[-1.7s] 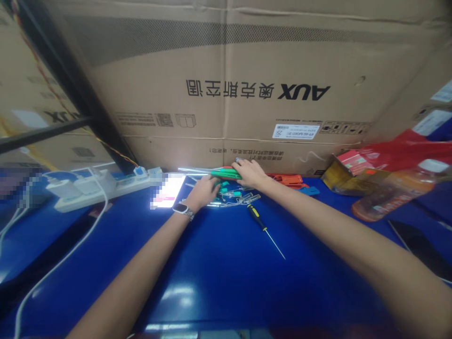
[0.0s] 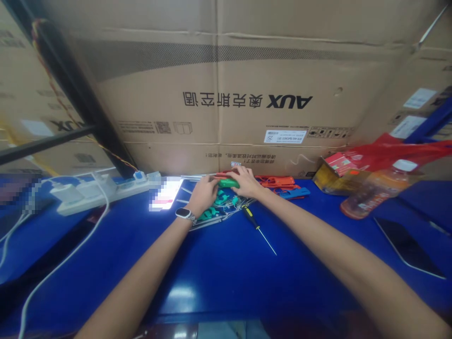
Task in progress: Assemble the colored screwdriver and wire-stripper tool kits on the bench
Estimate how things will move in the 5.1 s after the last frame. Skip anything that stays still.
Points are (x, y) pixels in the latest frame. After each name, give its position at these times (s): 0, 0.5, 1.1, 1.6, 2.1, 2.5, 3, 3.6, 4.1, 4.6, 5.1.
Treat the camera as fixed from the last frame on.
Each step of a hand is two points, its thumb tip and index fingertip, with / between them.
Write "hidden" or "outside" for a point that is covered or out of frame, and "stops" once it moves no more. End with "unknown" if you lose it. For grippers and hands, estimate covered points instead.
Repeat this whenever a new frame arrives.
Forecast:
red-handled tool with metal shaft: (222, 175) (231, 176) stops
blue plastic handle half: (295, 194) (295, 194) (295, 194) (295, 194) (294, 194) (291, 195) (248, 217) (217, 238) (224, 231) (222, 227) (221, 238)
blue plastic handle half: (299, 190) (299, 190) (299, 190) (299, 190) (299, 190) (291, 190) (248, 213) (217, 227) (223, 223) (222, 218) (219, 213)
left hand: (216, 186)/(221, 182) (217, 187)/(220, 186) (217, 189)/(217, 194) (226, 202)/(225, 198) (273, 203)/(270, 197) (279, 196)/(278, 195) (230, 219)/(237, 212) (213, 243)/(208, 214) (225, 236)/(223, 221) (226, 235)/(226, 210) (220, 215)/(216, 216)
right hand: (232, 188)/(226, 175) (240, 189)/(233, 185) (245, 190)/(238, 188) (249, 203)/(244, 196) (294, 211)/(279, 197) (299, 202)/(294, 185) (253, 218)/(248, 206) (225, 226)/(223, 214) (224, 215)/(223, 216) (225, 201)/(227, 208) (222, 196)/(226, 209)

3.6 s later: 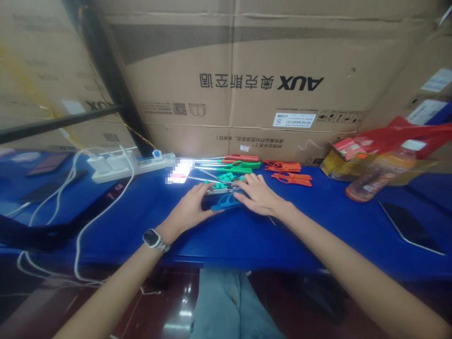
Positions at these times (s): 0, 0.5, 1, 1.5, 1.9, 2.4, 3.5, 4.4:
blue plastic handle half: (226, 198) (231, 196) (230, 192) (227, 186) (229, 186) (226, 178) (234, 163) (234, 163)
metal tube with white wire: hidden hidden hidden hidden hidden hidden (217, 191) (217, 161)
left hand: (222, 209)/(218, 186) (232, 205)/(231, 194) (234, 205)/(234, 185) (229, 184)/(225, 187) (224, 184)/(220, 179) (216, 185)/(215, 176) (219, 193)/(217, 191) (220, 163)/(218, 161)
right hand: (233, 196)/(231, 188) (232, 187)/(231, 190) (234, 176)/(234, 183) (232, 170)/(234, 182) (236, 181)/(234, 181) (228, 212)/(231, 202) (234, 183)/(233, 183) (241, 178)/(239, 172)

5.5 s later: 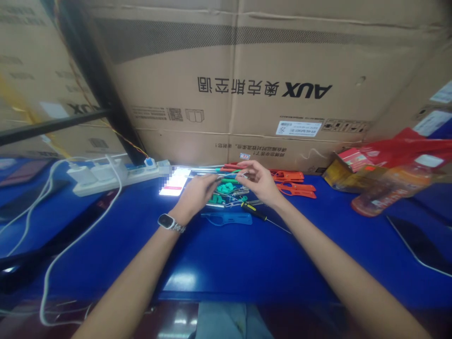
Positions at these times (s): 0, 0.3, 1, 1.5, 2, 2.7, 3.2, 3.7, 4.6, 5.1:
metal tube with white wire: (209, 174) (209, 194) (185, 212) (183, 213) (181, 212) (179, 213) (177, 211) (179, 212) (180, 209) (182, 208)
left hand: (219, 183)/(222, 181) (215, 195)/(216, 188) (228, 225)/(225, 214) (228, 217)/(227, 215) (228, 216)/(225, 217) (225, 220)/(225, 216) (218, 208)/(218, 211) (223, 225)/(219, 218) (220, 223)/(223, 211) (223, 220)/(229, 214)
right hand: (236, 179)/(238, 168) (240, 199)/(239, 191) (235, 216)/(228, 213) (234, 215)/(228, 214) (232, 216)/(230, 211) (236, 220)/(229, 217) (240, 219)/(230, 217) (239, 218)/(231, 219) (239, 221)/(228, 218) (238, 226)/(228, 218)

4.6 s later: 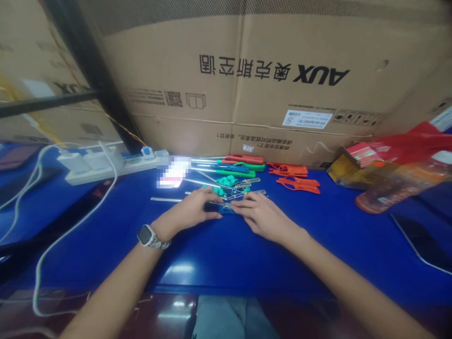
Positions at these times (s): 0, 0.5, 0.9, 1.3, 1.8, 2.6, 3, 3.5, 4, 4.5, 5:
blue plastic handle half: (225, 210) (231, 209) (234, 209) (234, 210) (239, 207) (221, 205) stops
metal tube with white wire: (180, 201) (182, 199) (181, 200) (180, 201) (187, 198) (189, 198) (191, 198) stops
left hand: (221, 217)/(224, 204) (225, 213)/(230, 207) (229, 211)/(232, 210) (228, 211)/(233, 210) (234, 210)/(238, 203) (214, 203)/(216, 200) (214, 202)/(217, 204) (215, 202)/(217, 203) (214, 203)/(218, 206) (214, 203)/(216, 208) (215, 202)/(220, 205)
right hand: (242, 215)/(230, 211) (240, 220)/(229, 211) (243, 214)/(232, 204) (243, 222)/(235, 208) (246, 199)/(238, 196) (231, 201)/(230, 202) (235, 202)/(232, 204) (234, 200)/(232, 203) (236, 206)/(232, 208) stops

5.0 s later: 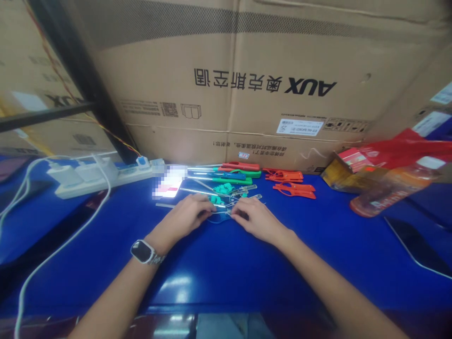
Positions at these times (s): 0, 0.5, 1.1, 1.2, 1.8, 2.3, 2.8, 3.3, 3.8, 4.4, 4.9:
blue plastic handle half: (220, 218) (222, 217) (219, 219) (218, 219) (215, 234) stops
metal tube with white wire: (191, 207) (191, 208) (188, 214) (187, 215) (197, 211) (199, 213) (200, 214) (201, 212) (198, 210) stops
left hand: (212, 212)/(217, 214) (212, 213)/(219, 218) (198, 218)/(206, 213) (197, 217)/(206, 213) (205, 211)/(213, 211) (208, 214)/(215, 194) (205, 217)/(205, 215) (208, 215)/(211, 215) (209, 213)/(210, 205) (208, 212)/(210, 208) (204, 208)/(205, 211)
right hand: (233, 216)/(233, 218) (237, 215)/(236, 219) (238, 216)/(237, 220) (238, 216)/(237, 220) (238, 219)/(237, 221) (212, 215)/(213, 216) (213, 218)/(212, 218) (212, 217)/(213, 218) (212, 215)/(214, 214) (214, 214)/(215, 216) (213, 215)/(215, 218)

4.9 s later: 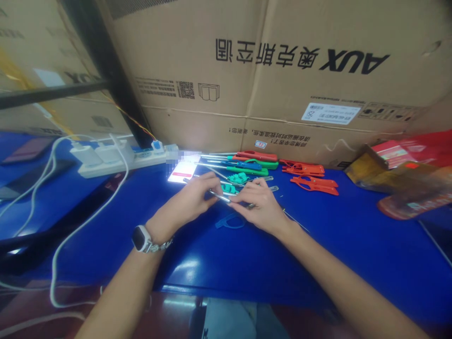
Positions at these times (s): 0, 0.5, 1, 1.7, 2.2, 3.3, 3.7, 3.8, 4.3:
blue plastic handle half: (231, 222) (231, 222) (231, 222) (231, 222) (231, 222) (235, 221) (233, 201) (233, 201) (226, 200)
metal tube with white wire: (213, 193) (211, 187) (216, 191) (213, 192) (209, 189) (199, 221) (219, 194) (217, 195) (213, 197)
left hand: (219, 195)/(220, 198) (218, 191)/(219, 196) (220, 193)/(221, 197) (221, 195)/(220, 197) (223, 195)/(222, 199) (225, 220)/(225, 220) (222, 196)/(228, 198) (220, 196)/(230, 194) (215, 198)/(224, 198)
right hand: (229, 203)/(231, 206) (229, 202)/(230, 200) (229, 202)/(230, 202) (230, 203)/(233, 205) (231, 204)/(233, 206) (240, 214)/(240, 216) (241, 197)/(241, 199) (242, 196)/(242, 199) (232, 204)/(233, 197)

